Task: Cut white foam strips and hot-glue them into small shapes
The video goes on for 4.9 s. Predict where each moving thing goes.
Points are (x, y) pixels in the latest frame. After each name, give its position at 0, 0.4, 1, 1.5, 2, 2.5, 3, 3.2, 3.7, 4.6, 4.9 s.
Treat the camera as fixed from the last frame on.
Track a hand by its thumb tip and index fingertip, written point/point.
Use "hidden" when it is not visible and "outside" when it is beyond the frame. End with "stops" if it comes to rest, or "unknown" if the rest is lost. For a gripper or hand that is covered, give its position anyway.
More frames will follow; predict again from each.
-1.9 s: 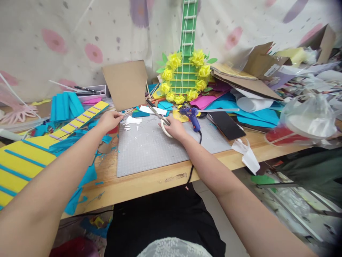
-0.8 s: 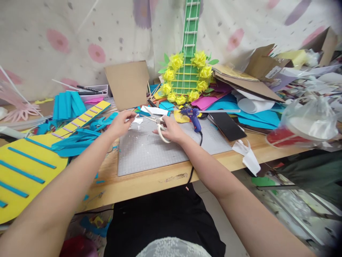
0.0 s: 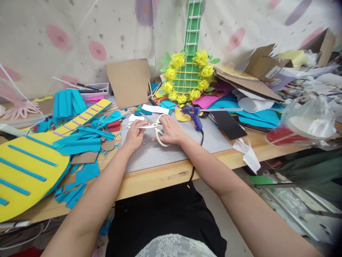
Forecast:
white-handled scissors: (155, 126) (155, 127) (154, 127) (165, 115) (165, 115) (165, 116) (164, 117) (166, 116) (168, 119) stops
small white foam piece: (141, 127) (140, 127) (142, 125) (142, 120) (128, 115) hidden hidden hidden (130, 112) (131, 116) (131, 118)
left hand: (145, 127)/(149, 125) (145, 128)/(149, 125) (145, 126)/(149, 127) (142, 123)/(144, 118) (128, 121)/(129, 117) (124, 123)/(128, 119) (131, 127)/(131, 120) (129, 125)/(130, 118) (132, 115)/(128, 116) (132, 117)/(130, 121) (131, 118)/(131, 119)
right hand: (153, 138)/(158, 125) (152, 138)/(157, 126) (153, 133)/(157, 127) (162, 121)/(166, 121) (164, 121)/(167, 122) (162, 122)/(166, 121) (162, 122)/(166, 121) (166, 122)/(169, 122) (171, 124)/(173, 124) (163, 115)/(164, 112) (151, 119)/(148, 120)

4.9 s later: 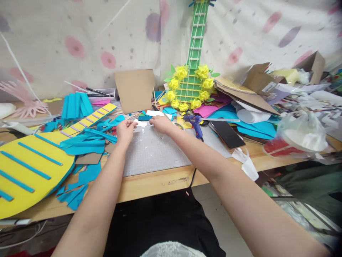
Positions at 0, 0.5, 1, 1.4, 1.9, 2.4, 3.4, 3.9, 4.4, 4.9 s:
white foam strip: (142, 124) (142, 124) (142, 124) (142, 124) (142, 124) (139, 123) (153, 127) (153, 127) (154, 125) (157, 124)
small white foam piece: (136, 122) (128, 124) (130, 124) (131, 124) (130, 125) (129, 125) (134, 126) (136, 126) hidden hidden
left hand: (135, 122)/(135, 123) (126, 124)/(127, 124) (129, 125)/(130, 125) (129, 126)/(130, 124) (130, 124)/(129, 124) (127, 126)/(128, 124) (133, 126)/(133, 125) (137, 125)/(135, 125) (151, 135)/(154, 132) (131, 153)/(137, 146)
right hand: (155, 124)/(151, 125) (151, 124)/(148, 125) (151, 124)/(149, 126) (150, 129)/(151, 126) (147, 125)/(144, 122) (144, 121)/(140, 119) (162, 144)/(152, 135) (159, 145)/(148, 133) (162, 134)/(155, 129) (162, 133)/(154, 128)

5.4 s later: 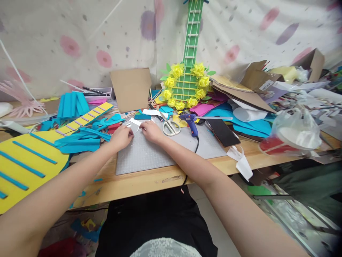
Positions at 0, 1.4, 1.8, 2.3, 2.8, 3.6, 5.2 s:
blue hot glue gun: (190, 121) (189, 119) (193, 116) (193, 114) (165, 118) (158, 126) (189, 115)
left hand: (132, 135)/(131, 135) (134, 138)/(134, 137) (133, 135)/(135, 136) (131, 131)/(135, 131) (138, 128)/(140, 129) stops
right hand: (143, 129)/(140, 128) (184, 123)/(187, 124) (187, 120)/(188, 121) (187, 116)/(188, 117) (159, 121)/(161, 126) (153, 130)/(156, 130) (182, 116)/(184, 120)

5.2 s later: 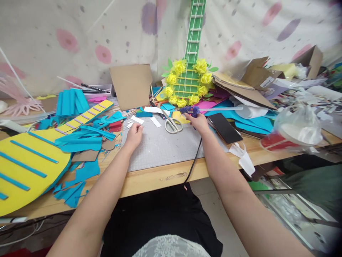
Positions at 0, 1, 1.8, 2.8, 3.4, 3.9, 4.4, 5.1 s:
white foam strip: (156, 122) (156, 122) (157, 121) (152, 127) (152, 127) (154, 129) (157, 131) (157, 131)
small white foam piece: (141, 125) (144, 126) (141, 124) (145, 125) (145, 125) (147, 125) stops
left hand: (142, 126)/(142, 129) (144, 127)/(140, 130) (142, 125)/(138, 130) (146, 129)/(148, 126) (146, 129)/(147, 127) (144, 130)/(148, 126) (148, 132)/(152, 127) (148, 125)/(149, 123)
right hand: (185, 114)/(186, 118) (160, 124)/(161, 123) (159, 123)/(158, 119) (153, 128)/(156, 123) (153, 128)/(156, 123) (152, 122)/(155, 122) stops

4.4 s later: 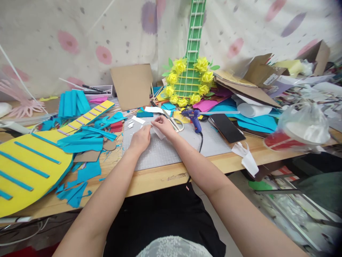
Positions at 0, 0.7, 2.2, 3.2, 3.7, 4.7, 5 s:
white foam strip: (158, 131) (158, 131) (149, 121) (151, 122) (152, 117) stops
left hand: (149, 132)/(153, 127) (149, 125)/(150, 123) (143, 120)/(137, 119) (146, 121)/(141, 118) (149, 122)/(143, 119) (151, 121)/(141, 122) (150, 121)/(141, 122)
right hand: (151, 122)/(155, 122) (151, 124)/(155, 121) (146, 125)/(148, 124) (150, 117)/(150, 122) (153, 117)/(159, 114) stops

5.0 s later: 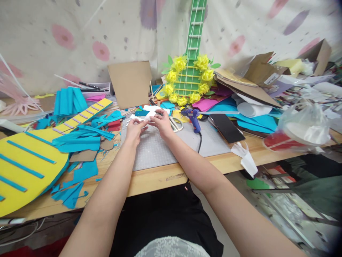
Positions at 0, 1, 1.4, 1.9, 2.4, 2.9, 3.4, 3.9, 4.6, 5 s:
left hand: (149, 120)/(139, 121) (146, 119)/(142, 116) (146, 120)/(141, 117) (146, 120)/(134, 119) (148, 119)/(135, 120) (147, 119)/(135, 122) (150, 120)/(144, 118) (148, 121)/(146, 119) (148, 121)/(137, 123) (148, 120)/(135, 123)
right hand: (150, 117)/(157, 112) (147, 121)/(156, 112) (152, 116)/(159, 111) (153, 117)/(160, 112) (152, 117)/(160, 112) (146, 123)/(154, 113) (148, 122)/(157, 113) (152, 117)/(160, 112) (151, 118)/(158, 113) (150, 119)/(156, 113)

